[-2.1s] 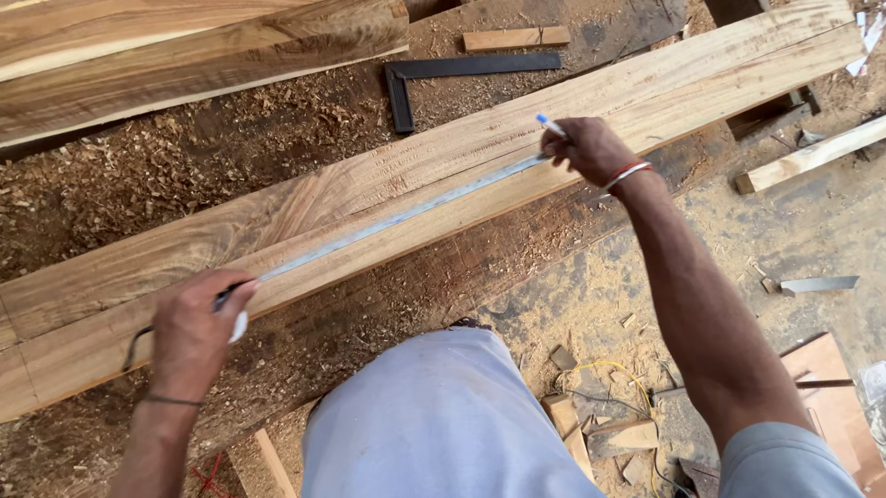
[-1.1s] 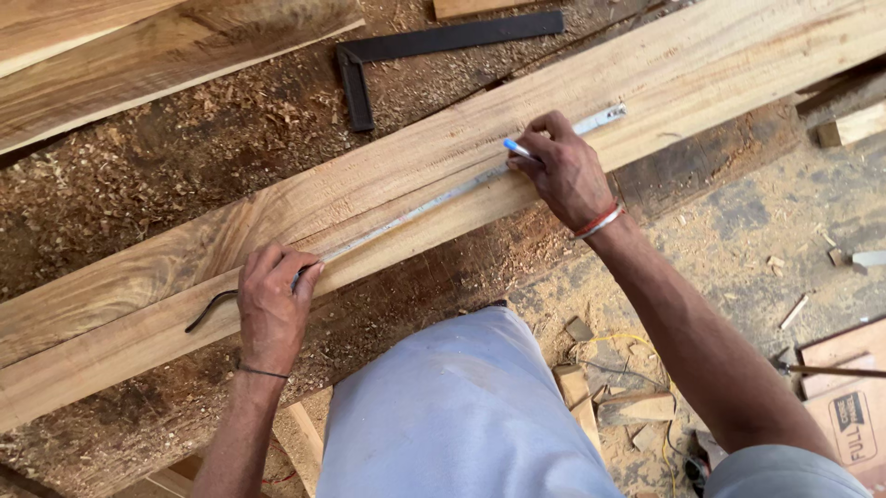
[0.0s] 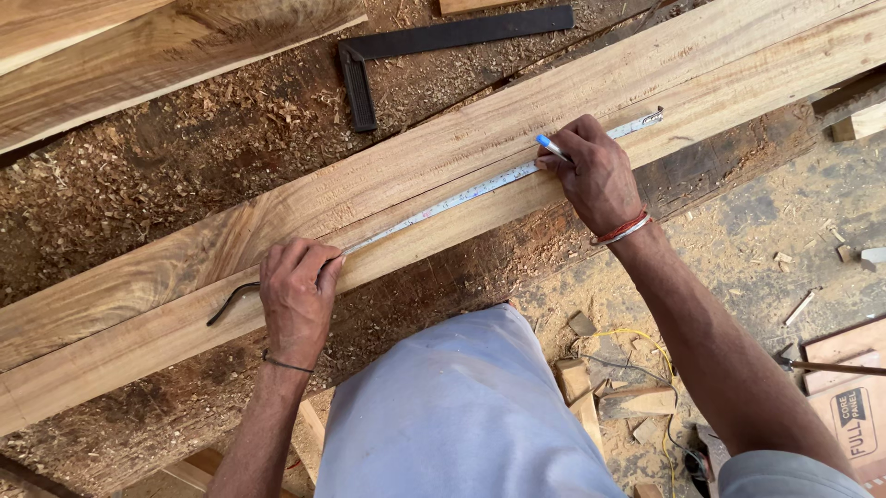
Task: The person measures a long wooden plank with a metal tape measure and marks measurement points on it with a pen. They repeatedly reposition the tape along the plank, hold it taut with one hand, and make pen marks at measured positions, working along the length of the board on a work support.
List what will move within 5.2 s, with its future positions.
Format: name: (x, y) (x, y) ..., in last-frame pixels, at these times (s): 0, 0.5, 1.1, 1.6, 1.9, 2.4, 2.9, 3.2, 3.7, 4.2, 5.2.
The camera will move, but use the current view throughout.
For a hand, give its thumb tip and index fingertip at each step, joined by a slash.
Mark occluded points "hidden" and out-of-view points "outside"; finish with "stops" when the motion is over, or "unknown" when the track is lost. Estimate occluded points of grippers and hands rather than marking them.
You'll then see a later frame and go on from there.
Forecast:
metal tape measure: (465, 196) (465, 197) (466, 196) (465, 197) (466, 196) (465, 196) (465, 196) (465, 196) (470, 191) (432, 201) (327, 248)
blue ballpoint pen: (556, 149) (584, 136) (584, 176) (577, 179) (575, 180) (573, 181) (574, 182) (573, 179) (656, 101) (665, 97) (529, 131)
left hand: (343, 263)/(336, 255) (344, 263)/(337, 255) (344, 264)/(336, 257) (343, 263)/(335, 257) (344, 263)/(336, 256) (344, 262)/(336, 256) (344, 264)/(337, 256) (344, 263)/(337, 255) (346, 260)/(338, 254) (299, 264)/(299, 258) (201, 312)/(197, 303)
right hand: (541, 160)/(548, 147) (561, 140)/(561, 141) (546, 171)/(532, 168) (544, 177)/(532, 175) (542, 178)/(531, 174) (539, 179)/(529, 175) (538, 180)/(530, 174) (540, 178)/(530, 173) (654, 105)/(650, 98) (640, 114)/(633, 117) (514, 156)/(514, 160)

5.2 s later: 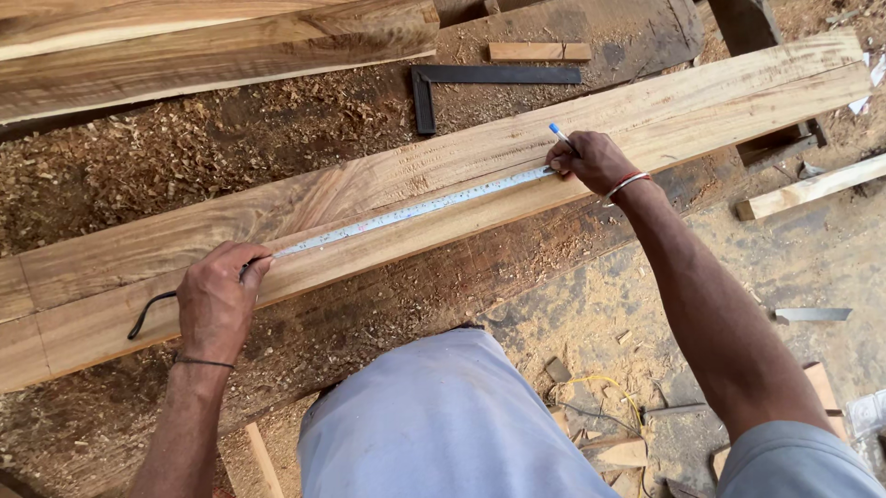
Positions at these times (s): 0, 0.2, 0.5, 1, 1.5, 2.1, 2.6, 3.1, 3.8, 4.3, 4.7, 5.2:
blue ballpoint pen: (565, 138) (565, 142) (572, 140) (580, 140) (581, 142) (580, 144) (580, 144) (579, 141) (573, 144) (607, 124) (419, 231) (395, 234)
left hand: (270, 265)/(266, 257) (271, 262)/(264, 253) (259, 259)/(255, 251) (229, 270)/(222, 266) (249, 273)/(242, 266) (252, 277)/(243, 269) (254, 270)/(253, 267) stops
right hand: (552, 158)/(550, 162) (553, 157)/(552, 162) (553, 159)/(550, 160) (558, 158)/(559, 160) (568, 162)/(566, 164) (566, 164)/(564, 166) (566, 164)/(562, 165) (565, 163)/(564, 163) (560, 161)/(559, 163) (580, 121)/(557, 143) (393, 226)/(382, 225) (372, 235)/(362, 231)

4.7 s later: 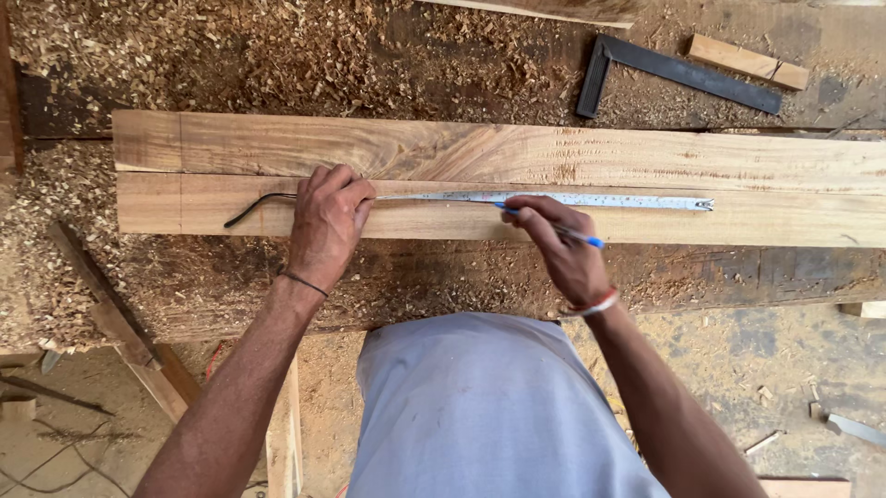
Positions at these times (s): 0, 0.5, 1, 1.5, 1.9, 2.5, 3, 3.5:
blue ballpoint pen: (552, 225) (528, 219) (551, 214) (532, 218) stops
right hand: (529, 211)/(514, 204) (505, 213)/(493, 202) (527, 203)/(509, 201) (507, 211)/(498, 200) stops

